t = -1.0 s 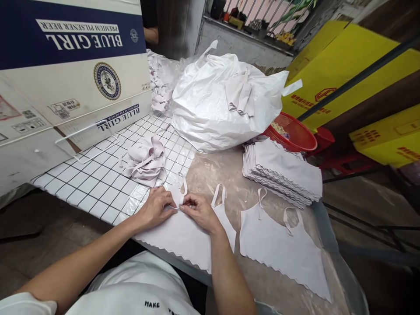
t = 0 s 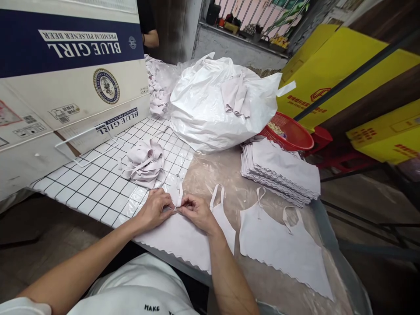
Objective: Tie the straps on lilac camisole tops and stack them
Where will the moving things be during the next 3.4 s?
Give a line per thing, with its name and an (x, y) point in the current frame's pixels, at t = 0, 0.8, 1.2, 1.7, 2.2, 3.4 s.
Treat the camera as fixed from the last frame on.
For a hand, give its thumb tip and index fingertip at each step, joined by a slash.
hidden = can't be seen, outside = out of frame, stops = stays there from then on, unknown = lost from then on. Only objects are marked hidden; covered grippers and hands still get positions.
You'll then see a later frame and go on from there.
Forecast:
right hand: (177, 208)/(181, 207) (179, 204)/(172, 199) (176, 207)/(176, 208) stops

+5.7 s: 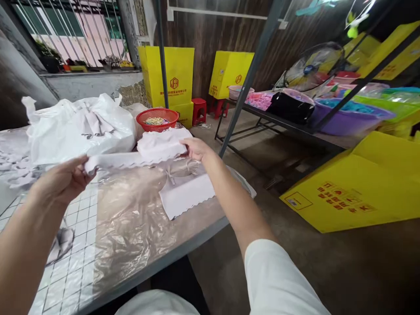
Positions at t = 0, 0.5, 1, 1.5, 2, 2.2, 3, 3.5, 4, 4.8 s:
lilac camisole top: (139, 155) (186, 178) (191, 184) (192, 188) stops
lilac camisole top: hidden hidden hidden hidden hidden hidden hidden outside (14, 224) (69, 249)
crumpled bunch of lilac camisoles: (60, 242) (60, 242) (60, 242) (60, 242) (60, 242) (60, 242) (56, 234) outside outside (3, 279)
left hand: (87, 161)/(82, 160) (159, 185)/(157, 186) (175, 196)/(162, 202) (174, 203)/(162, 206) (168, 201)/(164, 199) (180, 207)/(178, 193) (45, 233)/(54, 225) outside outside (50, 220)/(47, 230)
right hand: (176, 143)/(177, 142) (206, 162)/(210, 162) (217, 179)/(223, 177) (219, 183)/(225, 181) (219, 177)/(221, 176) (207, 179)/(207, 172) (163, 195)/(166, 191) (80, 239)/(83, 241) (151, 175)/(155, 173) (94, 212)/(95, 209)

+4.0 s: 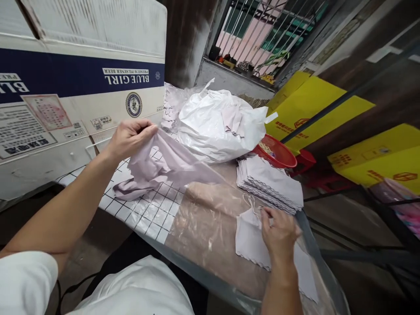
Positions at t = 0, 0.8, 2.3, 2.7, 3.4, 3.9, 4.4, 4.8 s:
lilac camisole top: (176, 162) (185, 208) (194, 206) (195, 205) (194, 208) (185, 215) stops
left hand: (159, 129)/(155, 137) (192, 179)/(180, 180) (178, 177)/(174, 174) (165, 203)/(163, 206) (166, 199)/(167, 202) (156, 214)/(146, 215) (156, 208)/(145, 214) (156, 202)/(152, 205)
right hand: (262, 209)/(260, 208) (202, 192)/(200, 188) (242, 212)/(244, 210) (221, 233)/(224, 226) (230, 231)/(226, 225) (225, 232)/(225, 235) (216, 231)/(218, 234) (213, 230)/(221, 242)

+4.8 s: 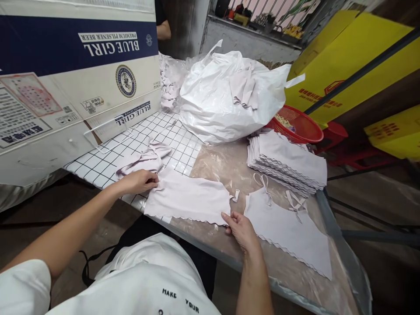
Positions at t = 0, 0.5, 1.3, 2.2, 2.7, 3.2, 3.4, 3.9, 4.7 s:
lilac camisole top: (189, 198) (189, 196) (190, 198) (183, 239) (255, 106) (187, 203) (186, 208) (189, 208) (193, 216)
left hand: (159, 185)/(156, 188) (156, 193)/(145, 194) (159, 190)/(152, 191) (151, 202)/(144, 206) (206, 76)/(201, 85) unknown
right hand: (220, 211)/(228, 222) (221, 209)/(227, 223) (227, 206)/(229, 223) (238, 256)/(229, 249) unknown

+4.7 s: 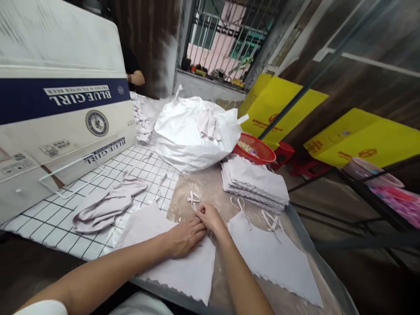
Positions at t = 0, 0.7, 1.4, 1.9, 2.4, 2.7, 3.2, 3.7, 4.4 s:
lilac camisole top: (172, 258) (165, 250) (164, 250) (166, 250) (167, 253) stops
left hand: (201, 243)/(207, 235) (198, 241)/(204, 229) (199, 240)/(205, 229) (199, 240)/(205, 230) (187, 233)/(186, 232) (184, 239)/(185, 237) (185, 238)/(183, 240) (185, 233)/(183, 240) (186, 238)/(182, 242)
right hand: (196, 210)/(199, 212) (232, 236)/(219, 234) (210, 246)/(216, 260) (232, 257)/(225, 258) (195, 227)/(195, 224) (191, 229)/(192, 228) (190, 231)/(191, 232) (189, 232)/(191, 233) (189, 233)/(189, 237)

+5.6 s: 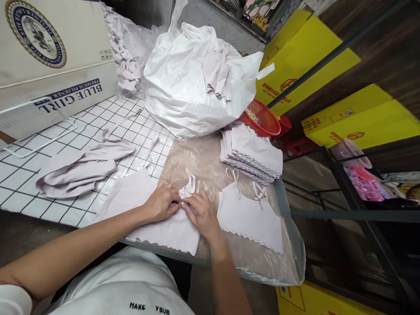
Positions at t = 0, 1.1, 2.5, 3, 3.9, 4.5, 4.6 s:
right hand: (183, 204)/(180, 202) (186, 208)/(186, 212) (183, 207)/(181, 209) (184, 207)/(182, 210) (185, 204)/(183, 210) (199, 183)/(196, 188) (205, 173)/(201, 175)

